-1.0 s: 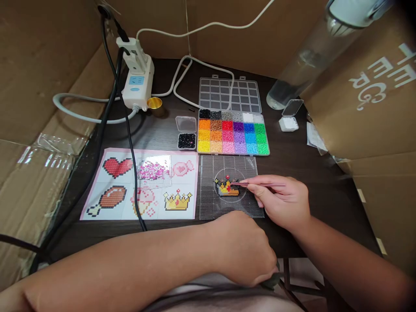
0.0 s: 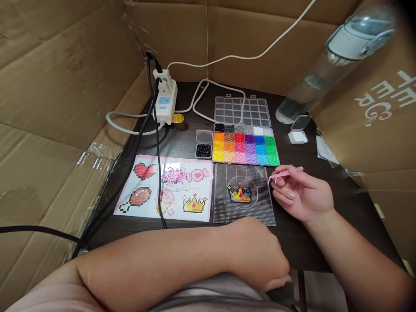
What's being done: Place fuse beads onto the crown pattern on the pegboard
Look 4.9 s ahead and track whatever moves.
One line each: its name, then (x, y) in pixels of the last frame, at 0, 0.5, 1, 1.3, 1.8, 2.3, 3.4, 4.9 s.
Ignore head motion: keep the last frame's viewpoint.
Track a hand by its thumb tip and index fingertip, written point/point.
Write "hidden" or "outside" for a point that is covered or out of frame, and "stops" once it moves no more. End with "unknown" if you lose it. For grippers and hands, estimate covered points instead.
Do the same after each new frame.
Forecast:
pink tweezers: (285, 174) (280, 168) (266, 136) (250, 140) (250, 144) stops
left hand: (290, 282)/(271, 272) (288, 283)/(267, 267) (284, 279)/(260, 257) (263, 263)/(259, 259) (262, 264)/(258, 260) (263, 267)/(258, 262) (263, 267)/(259, 264) (262, 263)/(256, 260)
right hand: (288, 168)/(279, 170) (280, 165)/(273, 165) (251, 135)/(249, 139) (238, 141)/(236, 141) (240, 144)/(237, 144) (239, 145)/(236, 146) (237, 144)/(236, 146) (236, 143)/(235, 146)

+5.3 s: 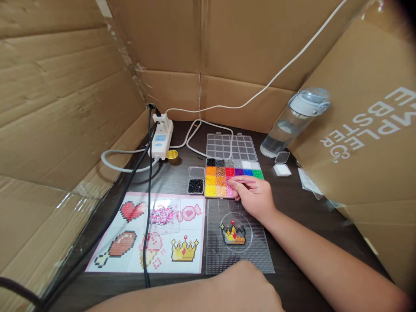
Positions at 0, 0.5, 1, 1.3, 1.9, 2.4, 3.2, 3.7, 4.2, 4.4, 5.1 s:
pink tweezers: (240, 181) (280, 207) (275, 234) (273, 236) (271, 232) (269, 233) (266, 232) (267, 232) (273, 223) (273, 206) (239, 180)
right hand: (229, 181)/(229, 182) (265, 204)/(260, 204) (263, 234)/(255, 230) (261, 236)/(254, 235) (259, 233)/(253, 230) (258, 233)/(253, 233) (257, 233)/(251, 233) (256, 233)/(253, 234) (263, 224)/(258, 223) (268, 206)/(264, 205) (229, 181)/(226, 181)

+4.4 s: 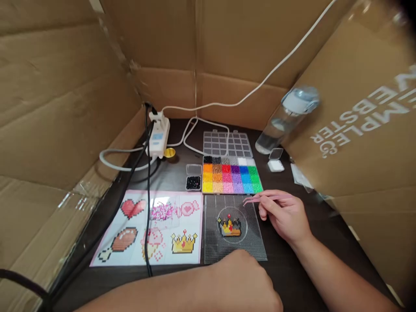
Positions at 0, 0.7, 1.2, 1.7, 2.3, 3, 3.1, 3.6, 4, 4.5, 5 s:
pink tweezers: (265, 198) (234, 176) (235, 177) (235, 178) (235, 178) (234, 178) (235, 178) (235, 177) (235, 176) (240, 178) (277, 220)
left hand: outside/(262, 309) outside/(261, 303) outside outside/(270, 311) outside/(270, 309) outside/(265, 308) outside/(264, 309) outside/(266, 310) outside/(265, 308) (257, 309)/(251, 296) outside/(258, 303)
right hand: (261, 198)/(257, 198) (225, 176)/(221, 177) (226, 178)/(224, 178) (225, 179)/(223, 178) (225, 178)/(223, 178) (224, 178)/(223, 178) (224, 178)/(224, 178) (224, 177)/(224, 177) (225, 177)/(225, 177) (232, 176)/(228, 177) (266, 216)/(259, 215)

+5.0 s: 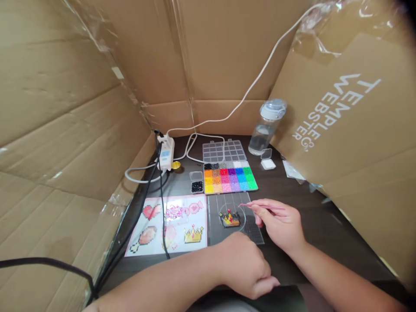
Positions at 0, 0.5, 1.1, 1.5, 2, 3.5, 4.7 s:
pink tweezers: (261, 206) (255, 219) (255, 216) (255, 216) (255, 217) (258, 197) (230, 178)
right hand: (252, 203)/(248, 204) (247, 218)/(241, 218) (246, 215)/(243, 216) (246, 215)/(243, 216) (246, 216)/(242, 217) (253, 197)/(251, 197) (223, 179)/(223, 179)

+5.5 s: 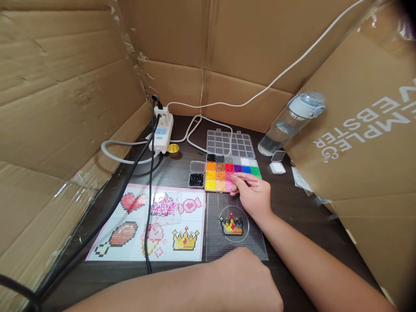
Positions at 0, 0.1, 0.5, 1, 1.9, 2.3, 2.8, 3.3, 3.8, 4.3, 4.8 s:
pink tweezers: (240, 177) (241, 177) (262, 183) (264, 225) (262, 227) (262, 227) (266, 225) (256, 175) (239, 177) stops
left hand: outside/(262, 310) outside/(263, 310) outside/(262, 307) outside/(261, 309) outside/(262, 310) outside/(263, 311) outside (261, 306)/(254, 303) (254, 305)/(248, 306) (259, 306)/(253, 306) (262, 310)/(257, 311)
right hand: (233, 175)/(231, 175) (234, 175)/(233, 175) (253, 181)/(251, 181) (256, 225)/(251, 224) (253, 226)/(248, 223) (253, 226)/(248, 223) (257, 223)/(251, 221) (247, 175)/(245, 176) (230, 175)/(229, 175) stops

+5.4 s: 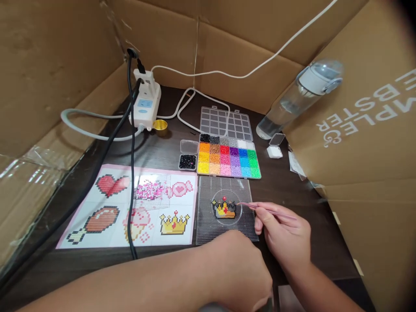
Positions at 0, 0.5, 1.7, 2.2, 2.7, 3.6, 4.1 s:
pink tweezers: (266, 209) (258, 213) (268, 202) (268, 171) (260, 172) (233, 158) (233, 159)
left hand: (262, 297)/(250, 291) (268, 300)/(250, 292) (273, 305)/(251, 298) unknown
right hand: (258, 206)/(253, 203) (248, 212)/(243, 209) (261, 202)/(257, 198) (259, 170)/(250, 169) (253, 173)/(246, 171) (225, 156)/(222, 157) (223, 157)/(220, 159)

